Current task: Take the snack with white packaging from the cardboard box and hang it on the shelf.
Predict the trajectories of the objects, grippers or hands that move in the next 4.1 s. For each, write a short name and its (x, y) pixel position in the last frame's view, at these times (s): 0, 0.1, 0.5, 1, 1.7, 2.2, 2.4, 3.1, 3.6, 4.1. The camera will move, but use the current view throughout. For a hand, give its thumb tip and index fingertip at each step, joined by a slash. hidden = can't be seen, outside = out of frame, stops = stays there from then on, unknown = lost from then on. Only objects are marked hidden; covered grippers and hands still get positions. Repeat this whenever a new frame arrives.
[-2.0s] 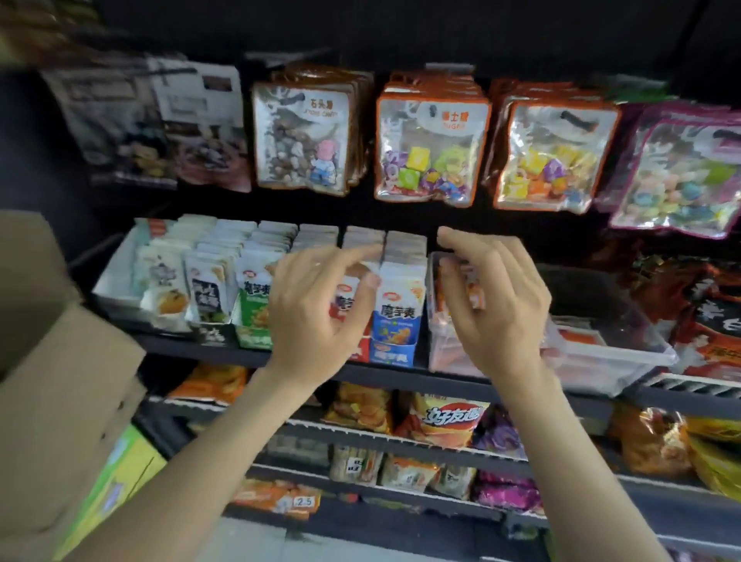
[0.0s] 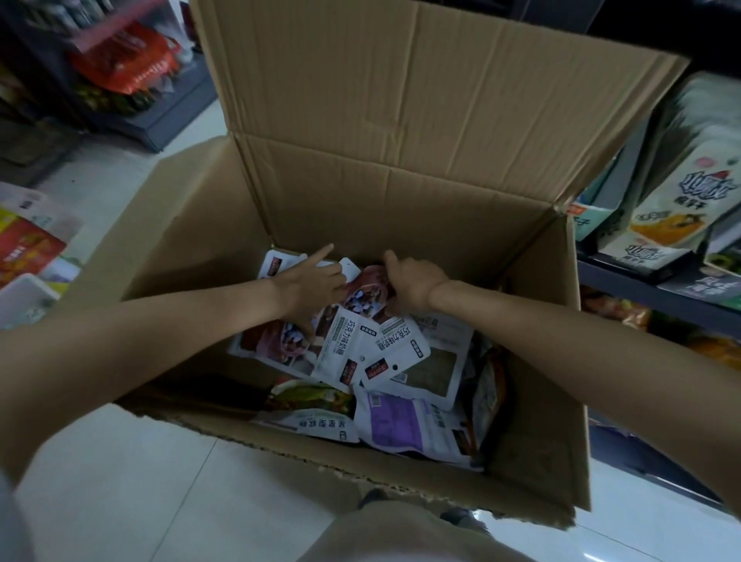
white and pink chocolate candy pouch: (380, 315) (378, 316) (393, 306) outside outside outside outside outside outside outside
white and pink chocolate candy pouch: hidden hidden hidden hidden outside (724, 233) outside outside outside outside
white and pink chocolate candy pouch: hidden (308, 340) (314, 326) (369, 171) outside outside outside outside outside outside
white coconut candy pouch with orange back: hidden hidden hidden (392, 254) outside outside outside outside outside outside
right hand: (383, 313)/(385, 265) (381, 309)/(377, 262) (401, 268)/(385, 212) outside outside outside outside outside outside outside

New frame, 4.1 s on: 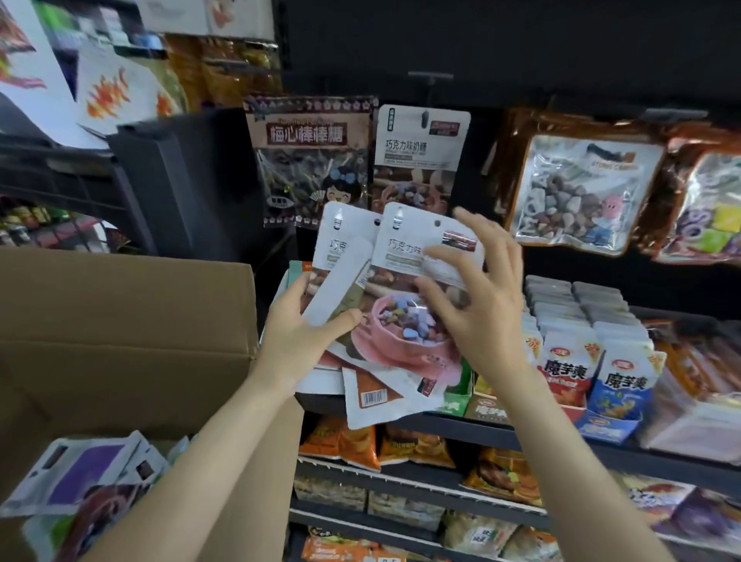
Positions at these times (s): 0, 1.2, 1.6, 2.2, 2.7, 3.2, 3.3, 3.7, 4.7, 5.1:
white and pink chocolate candy pouch: (417, 290) (421, 201) (420, 187) (431, 163) (431, 163) (431, 163) (431, 163) (431, 163) hidden hidden
white and pink chocolate candy pouch: (347, 295) (358, 262) (352, 263) (331, 270) (395, 236) (449, 267) (443, 237) (491, 253) (425, 205) (429, 163)
white and pink chocolate candy pouch: (338, 249) (336, 190) (310, 194) (276, 215) (292, 209) (281, 226) (278, 228) (312, 225) (274, 200) (289, 212)
white coconut candy pouch with orange back: (384, 392) (383, 329) (349, 338) (344, 347) (363, 330) (320, 329) (315, 330) (341, 337) (317, 308) (329, 323)
left hand: (358, 315)/(344, 280) (369, 246)/(349, 217) (332, 257)/(313, 237) (284, 260)/(274, 247) (351, 294)/(308, 242) (309, 301)/(264, 250) (305, 302)/(258, 250) (331, 305)/(293, 252) (306, 277)/(263, 227) (316, 295)/(282, 243)
right hand: (421, 268)/(432, 247) (441, 183)/(460, 114) (436, 171)/(455, 113) (379, 271)/(388, 247) (440, 255)/(455, 253) (507, 270)/(478, 254) (511, 264)/(483, 238) (459, 187)/(454, 189) (416, 123)/(416, 112) (428, 172)/(442, 140)

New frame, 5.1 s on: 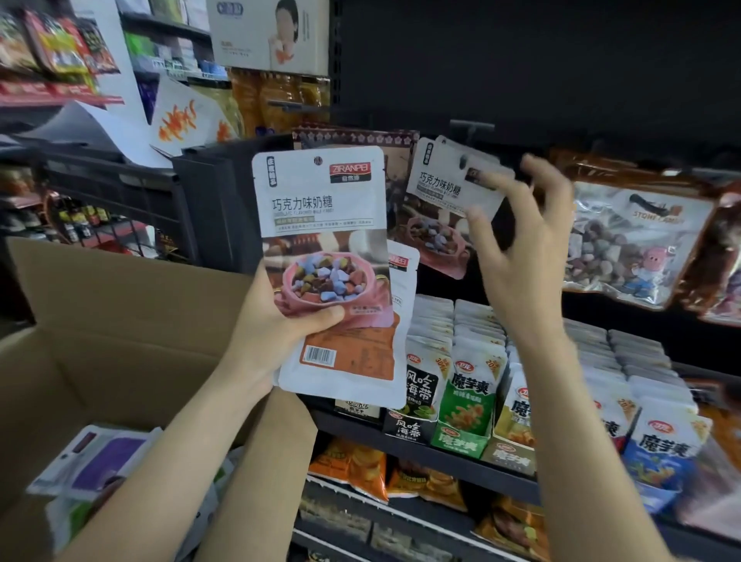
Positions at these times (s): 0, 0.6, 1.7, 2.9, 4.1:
white and pink chocolate candy pouch: (325, 238) (409, 264) (475, 235) (464, 215) (464, 215)
white coconut candy pouch with orange back: (352, 348) (423, 379) (408, 318) (380, 294) (420, 301)
white and pink chocolate candy pouch: hidden hidden (396, 225) (319, 244) (353, 251)
left hand: (342, 319)/(316, 265) (431, 383)/(371, 282) (408, 339)/(417, 275) (371, 335)/(338, 268) (389, 301)/(381, 268)
right hand: (463, 210)/(479, 180) (439, 312)/(449, 306) (509, 285)/(529, 271) (406, 322)/(417, 296) (415, 333)/(457, 267)

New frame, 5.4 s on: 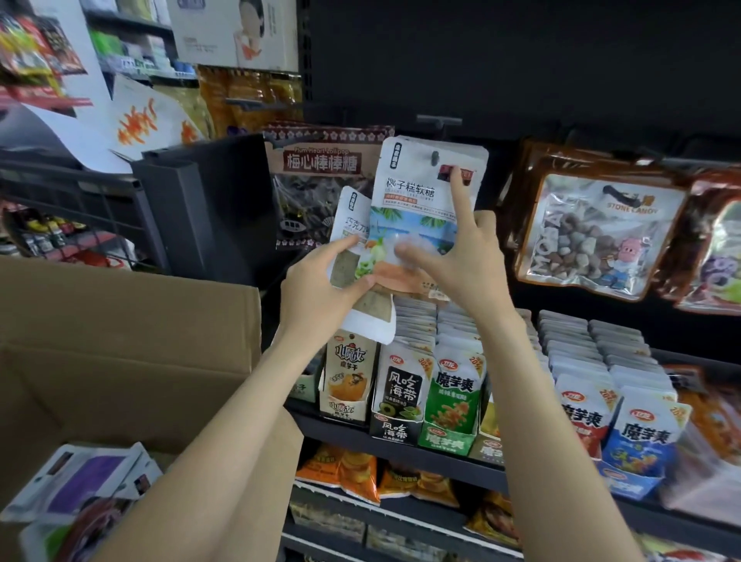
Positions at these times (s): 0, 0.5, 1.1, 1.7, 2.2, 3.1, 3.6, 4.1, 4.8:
white coconut candy pouch with orange back: (419, 218) (437, 206) hidden hidden hidden hidden hidden hidden hidden
white and pink chocolate candy pouch: (359, 267) (373, 254) (430, 242) (426, 227) (440, 190) hidden hidden hidden hidden
white and purple gummy pouch: (79, 481) (79, 481) (79, 481) (79, 481) (79, 481) (79, 481) (79, 481) (79, 481) (58, 489)
left hand: (373, 272)/(360, 229) (338, 304)/(368, 274) (399, 240)/(393, 161) (403, 214)/(394, 153) (415, 230)/(401, 163) outside (97, 509)/(146, 430) (103, 522)/(153, 457) (106, 448)/(134, 440)
right hand: (401, 241)/(454, 169) (383, 265)/(399, 229) (490, 198)/(477, 153) (441, 213)/(457, 160) (421, 242)/(448, 197) (109, 460)/(95, 443) (134, 471)/(148, 442) (138, 522)/(163, 446) (153, 475)/(163, 446)

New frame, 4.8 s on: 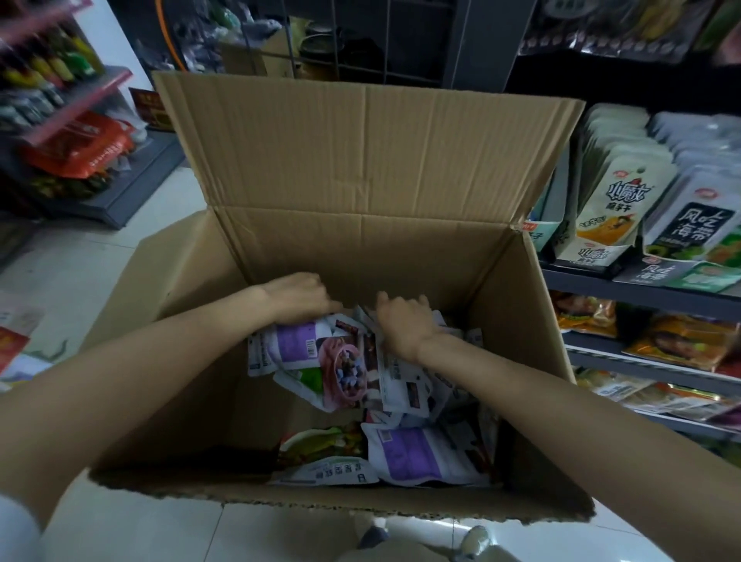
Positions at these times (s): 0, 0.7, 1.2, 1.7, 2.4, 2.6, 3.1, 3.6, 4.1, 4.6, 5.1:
white and pink chocolate candy pouch: (373, 373) (436, 270) (729, 272) outside outside outside outside outside outside outside outside
white and green star gummy pouch: hidden hidden (717, 139) outside outside outside outside outside outside outside outside
white and green star gummy pouch: hidden (316, 181) (543, 73) outside outside outside hidden hidden hidden hidden outside
white and purple gummy pouch: (292, 344) (308, 253) (467, 226) outside outside outside outside outside outside outside (708, 143)
left hand: (331, 308)/(344, 300) (284, 201)/(275, 204) (533, 117)/(490, 99) outside outside outside outside outside outside outside outside
right hand: (392, 328)/(385, 303) (460, 228)/(458, 225) (700, 188)/(689, 191) outside outside outside outside outside outside outside outside

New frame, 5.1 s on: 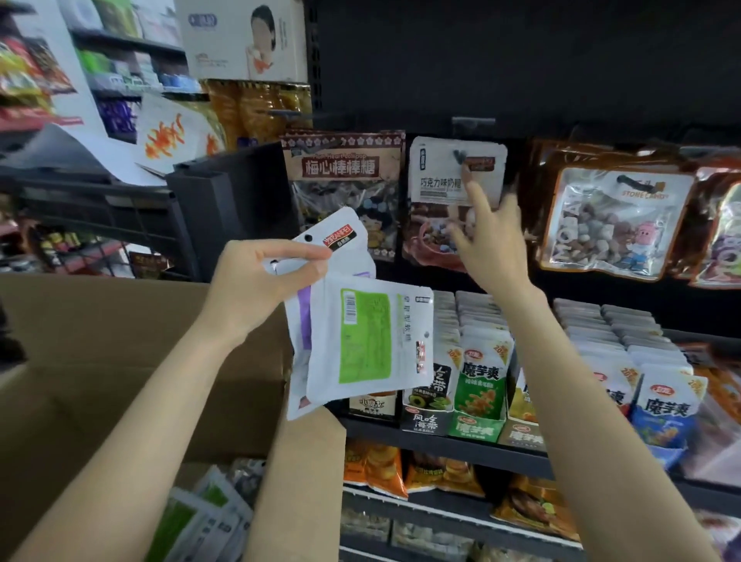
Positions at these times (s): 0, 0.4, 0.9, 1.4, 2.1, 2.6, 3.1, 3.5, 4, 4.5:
white and green star gummy pouch: (370, 336) (378, 338) (456, 351) (477, 346) (453, 242) (461, 229) (453, 206) (457, 184) stops
white and green star gummy pouch: (336, 238) (325, 239) (385, 272) (424, 250) hidden hidden (349, 193) (385, 235) (467, 252) (412, 281)
white and purple gummy pouch: (301, 324) (296, 314) (350, 343) (381, 351) (369, 267) (378, 266) (335, 277) (330, 305) (358, 290) (367, 343)
left hand: (322, 260)/(328, 250) (312, 261)/(316, 249) (352, 282)/(359, 273) (415, 279)/(412, 264) (393, 190)/(388, 180) (407, 195)/(404, 185) (326, 222)/(335, 199) (330, 245)/(331, 195) (343, 242)/(364, 227) (379, 259)/(380, 219)
right hand: (453, 220)/(464, 177) (438, 332)/(453, 279) (514, 271)/(506, 276) (455, 260)/(463, 251) (470, 203)/(474, 150) (477, 190)/(483, 137) (466, 192)/(471, 144) (426, 212)/(446, 165) (494, 254)/(487, 242) (373, 310)/(393, 259)

